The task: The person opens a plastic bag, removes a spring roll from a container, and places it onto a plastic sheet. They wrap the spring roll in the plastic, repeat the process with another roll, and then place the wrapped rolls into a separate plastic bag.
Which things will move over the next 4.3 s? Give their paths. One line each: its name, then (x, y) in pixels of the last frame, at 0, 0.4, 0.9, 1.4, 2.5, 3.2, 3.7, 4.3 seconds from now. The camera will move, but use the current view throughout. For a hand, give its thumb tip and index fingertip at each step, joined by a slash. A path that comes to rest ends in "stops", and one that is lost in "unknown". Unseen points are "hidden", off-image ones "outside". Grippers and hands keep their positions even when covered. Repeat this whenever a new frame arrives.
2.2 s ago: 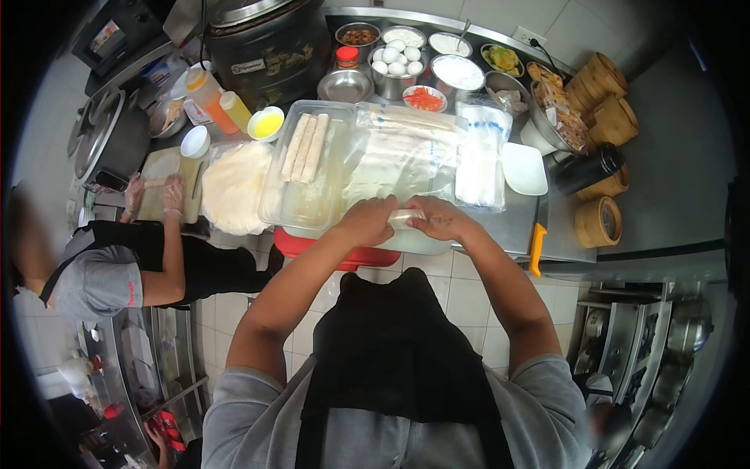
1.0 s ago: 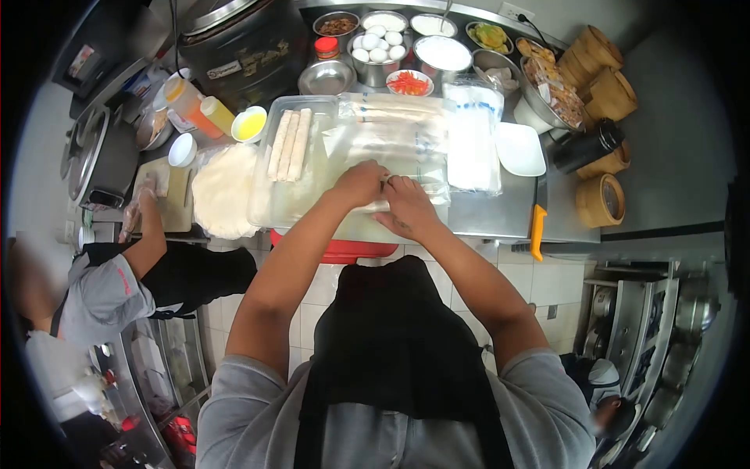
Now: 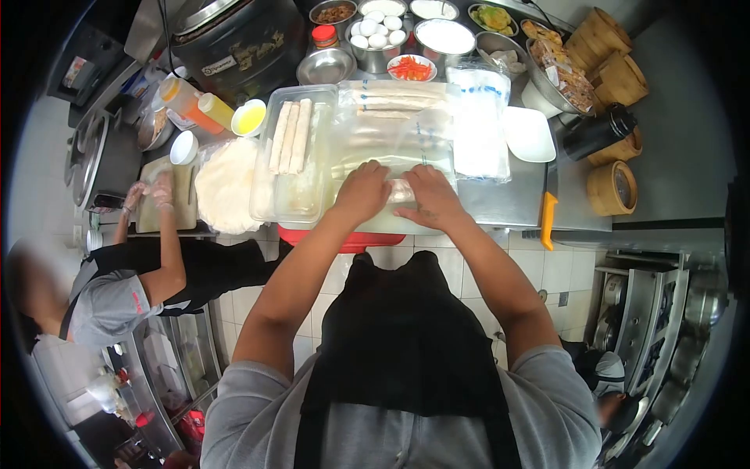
plastic-wrapped spring roll bundle: (398, 191) (400, 196) (394, 198) (388, 202) (399, 203) hidden hidden hidden
left hand: (389, 182)/(388, 168) (396, 204)/(384, 182) (385, 168)/(394, 157) (383, 167)/(395, 152) (376, 222)/(367, 197) (387, 171)/(367, 185) (389, 175)/(365, 185) (398, 180)/(367, 179)
right hand: (398, 209)/(403, 178) (408, 209)/(416, 180) (388, 214)/(388, 185) (390, 216)/(382, 187) (401, 221)/(395, 188) (364, 232)/(344, 200) (364, 226)/(350, 200) (367, 222)/(360, 203)

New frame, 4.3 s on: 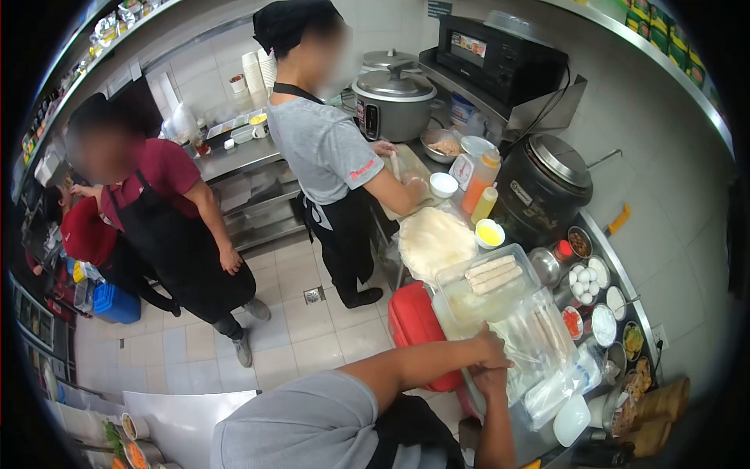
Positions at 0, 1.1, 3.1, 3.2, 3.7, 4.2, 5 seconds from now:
left hand: (513, 362)/(497, 343) (470, 374)/(489, 350) unknown
right hand: (469, 359)/(479, 348) (480, 384)/(501, 379) unknown

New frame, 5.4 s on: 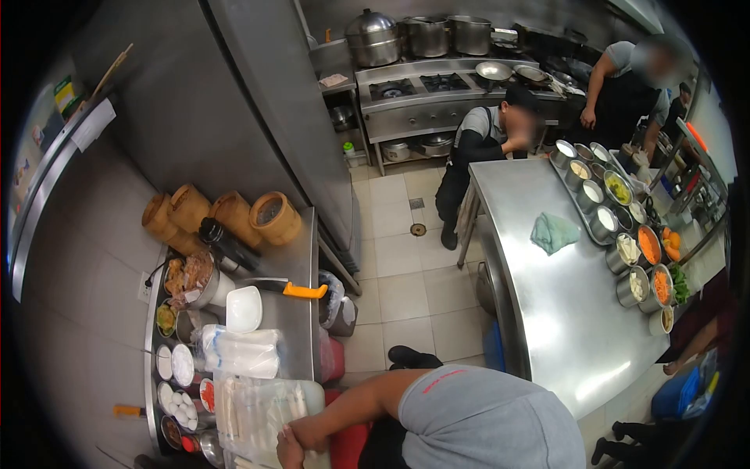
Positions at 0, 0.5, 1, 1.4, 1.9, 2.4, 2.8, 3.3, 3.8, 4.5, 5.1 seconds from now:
clear plastic sheet: (279, 416) (264, 427) (263, 431) (265, 434) (256, 450) stops
pale spring roll: hidden (255, 468) (255, 468) (255, 468) (255, 468) (251, 465) (252, 466) (252, 466) (252, 468) (277, 416) (285, 422)
left hand: (287, 422)/(288, 426) (288, 425)/(280, 436) (311, 438)/(286, 440) (312, 439)/(292, 441) outside (261, 463)/outside (257, 464)/outside (255, 468)/outside outside/(246, 465) (283, 435)/(275, 429) (283, 444)/(283, 438)
right hand: (320, 446)/(305, 441) (312, 416)/(287, 414) (304, 405)/(285, 406) (303, 406)/(285, 407) (305, 417)/(280, 416) (316, 395)/(295, 391) (317, 393)/(298, 389) (319, 395)/(299, 390) (293, 410)/(267, 404) (277, 407)/(268, 405) (279, 402)/(273, 402)

